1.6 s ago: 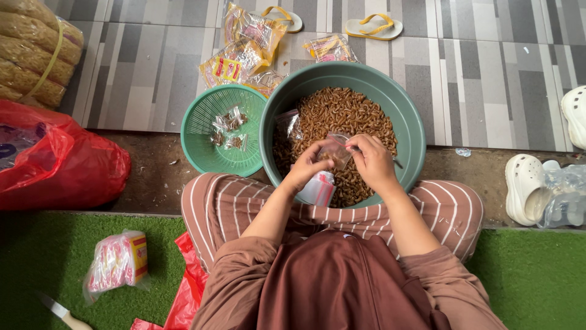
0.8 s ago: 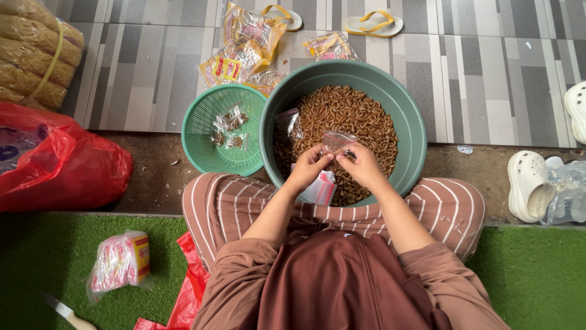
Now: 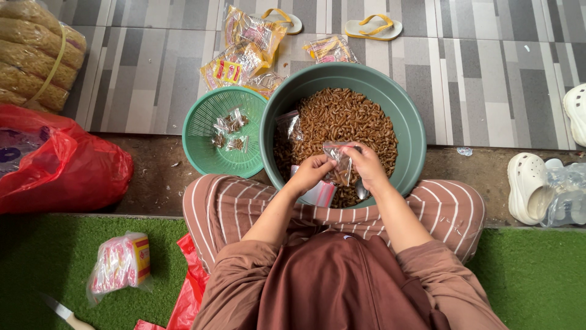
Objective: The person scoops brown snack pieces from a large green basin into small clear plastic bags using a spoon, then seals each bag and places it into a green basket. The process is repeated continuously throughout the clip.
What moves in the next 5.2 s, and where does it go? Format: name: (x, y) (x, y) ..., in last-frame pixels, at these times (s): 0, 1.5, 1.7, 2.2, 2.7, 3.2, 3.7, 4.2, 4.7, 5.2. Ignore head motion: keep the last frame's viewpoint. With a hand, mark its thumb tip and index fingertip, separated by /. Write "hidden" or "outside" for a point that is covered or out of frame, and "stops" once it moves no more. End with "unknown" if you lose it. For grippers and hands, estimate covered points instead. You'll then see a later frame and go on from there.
metal spoon: (362, 187) hidden (383, 163) (376, 162) (393, 165) hidden hidden hidden hidden hidden
small clear zip bag: (339, 161) (333, 159) (333, 160) (333, 164) (279, 125) (233, 147) stops
left hand: (334, 162)/(337, 169) (327, 154)/(327, 154) (330, 156)/(330, 157) (332, 159)/(330, 159) (267, 124)/(268, 119) (328, 182)/(333, 171) (326, 177)/(324, 177) (329, 166)/(329, 163) (343, 169)/(335, 171) (339, 169)/(333, 172)
right hand: (345, 148)/(341, 150) (341, 156)/(341, 149) (341, 159)/(339, 149) (335, 165)/(336, 152) (359, 155)/(360, 139) (364, 151)/(362, 144) (363, 156)/(360, 148) (349, 171)/(348, 170) (344, 172)/(345, 169) (342, 168)/(346, 168)

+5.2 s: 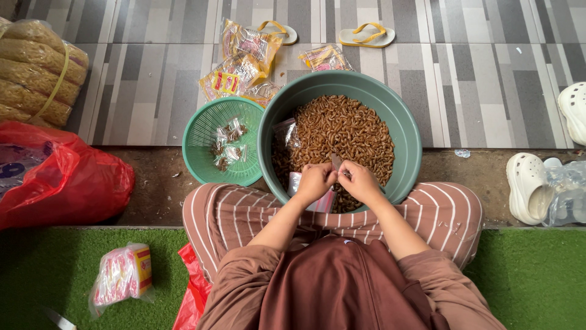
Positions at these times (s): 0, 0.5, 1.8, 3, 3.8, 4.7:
metal spoon: hidden (380, 172) (368, 157) (381, 149) (375, 138) (367, 149)
small clear zip bag: (335, 164) (328, 160) (311, 156) (321, 163) (314, 158) (311, 156)
left hand: (336, 174)/(330, 177) (333, 168)/(326, 172) (319, 161)/(310, 152) (326, 171)/(320, 155) (324, 161)/(321, 146) (320, 161)/(308, 138)
right hand: (339, 174)/(343, 173) (339, 176)/(334, 166) (385, 146)/(383, 149) (404, 142)/(393, 146) (392, 138)/(389, 137) (389, 147)/(379, 146)

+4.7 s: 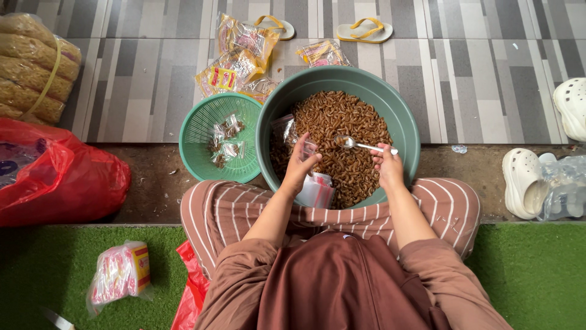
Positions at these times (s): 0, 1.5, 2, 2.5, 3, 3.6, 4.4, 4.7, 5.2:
metal spoon: (365, 146) hidden hidden hidden hidden hidden hidden (383, 166) (378, 164)
small clear zip bag: (309, 152) (336, 149) (334, 155) (341, 157) (334, 151) (330, 160) stops
left hand: (318, 157)/(306, 134) (330, 164)/(330, 153) (335, 167)/(334, 162) (331, 163)/(337, 164) (323, 157)/(325, 145) (322, 155)/(323, 155) (326, 156)/(324, 156) (328, 160)/(329, 160) (331, 162)/(331, 162)
right hand: (387, 143)/(377, 142) (350, 149)/(349, 148) (347, 153)/(345, 150) (352, 147)/(351, 143) (350, 150)/(349, 148) (340, 160)/(339, 157) (341, 160)/(339, 144) (339, 163)/(337, 144) (334, 163)/(332, 151)

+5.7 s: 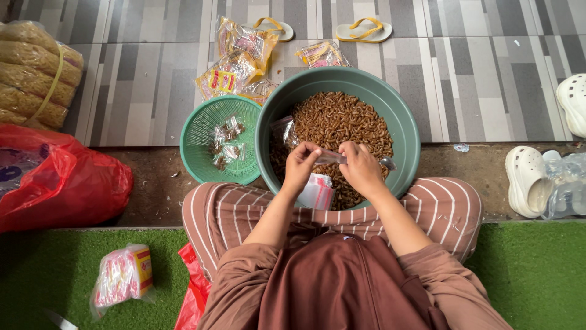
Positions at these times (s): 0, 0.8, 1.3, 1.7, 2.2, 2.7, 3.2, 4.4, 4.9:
metal spoon: (384, 162) hidden hidden hidden hidden hidden hidden hidden (375, 143)
small clear zip bag: (329, 158) (219, 142) stops
small clear zip bag: hidden hidden (329, 169) (331, 169) (325, 161) (331, 165) (332, 164) (324, 166) (312, 155)
left hand: (320, 149)/(319, 150) (324, 189)/(324, 173) (322, 170)/(320, 168) (320, 166)/(319, 163) (336, 167)/(330, 170) (332, 166)/(330, 166) (333, 167)/(330, 168) (330, 169)/(326, 153) (321, 159)/(313, 144)
right hand: (343, 164)/(344, 151) (370, 147)/(368, 141) (367, 147)/(365, 142) (340, 170)/(341, 172) (337, 170)/(339, 170) (335, 170)/(338, 172) (343, 164)/(341, 164) (357, 146)/(354, 148) (382, 142)/(382, 141)

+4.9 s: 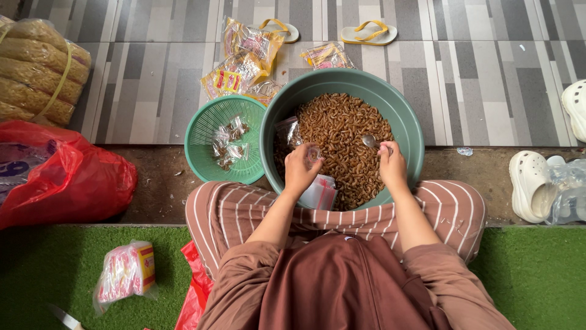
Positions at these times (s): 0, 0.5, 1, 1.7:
right hand: (383, 145)/(383, 143) (387, 144)/(374, 147) (394, 139)/(380, 143) (380, 142)/(377, 144)

